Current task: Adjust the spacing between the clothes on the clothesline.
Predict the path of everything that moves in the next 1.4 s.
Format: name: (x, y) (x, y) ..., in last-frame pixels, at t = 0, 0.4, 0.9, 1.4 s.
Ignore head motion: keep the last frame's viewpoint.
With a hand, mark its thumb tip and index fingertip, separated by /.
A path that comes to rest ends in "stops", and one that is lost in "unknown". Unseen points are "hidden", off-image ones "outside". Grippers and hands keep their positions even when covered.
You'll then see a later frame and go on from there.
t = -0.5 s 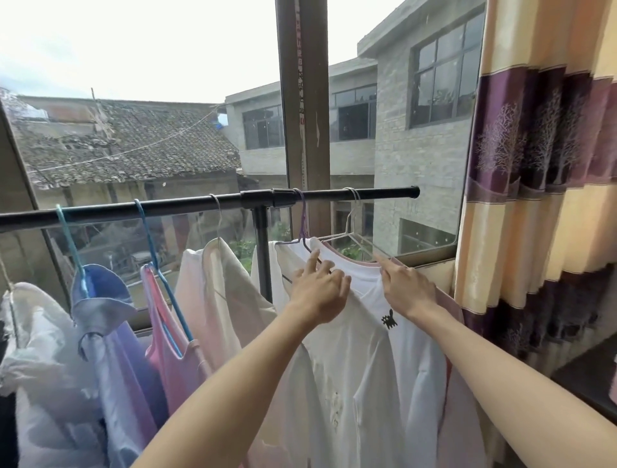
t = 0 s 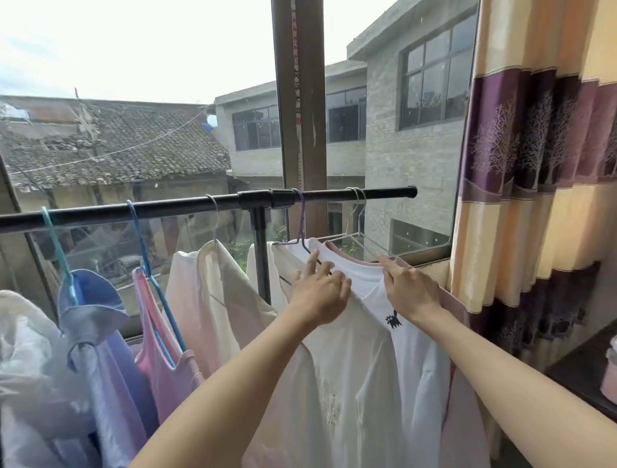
pink garment on a wire hanger: (459, 371) (459, 374) (469, 369) (465, 350)
left hand: (346, 276)/(341, 279) (344, 278)/(340, 275) (380, 272)/(374, 247) (378, 273)/(375, 247)
right hand: (387, 266)/(376, 247) (380, 267)/(369, 250) (400, 262)/(395, 262) (423, 258)/(414, 255)

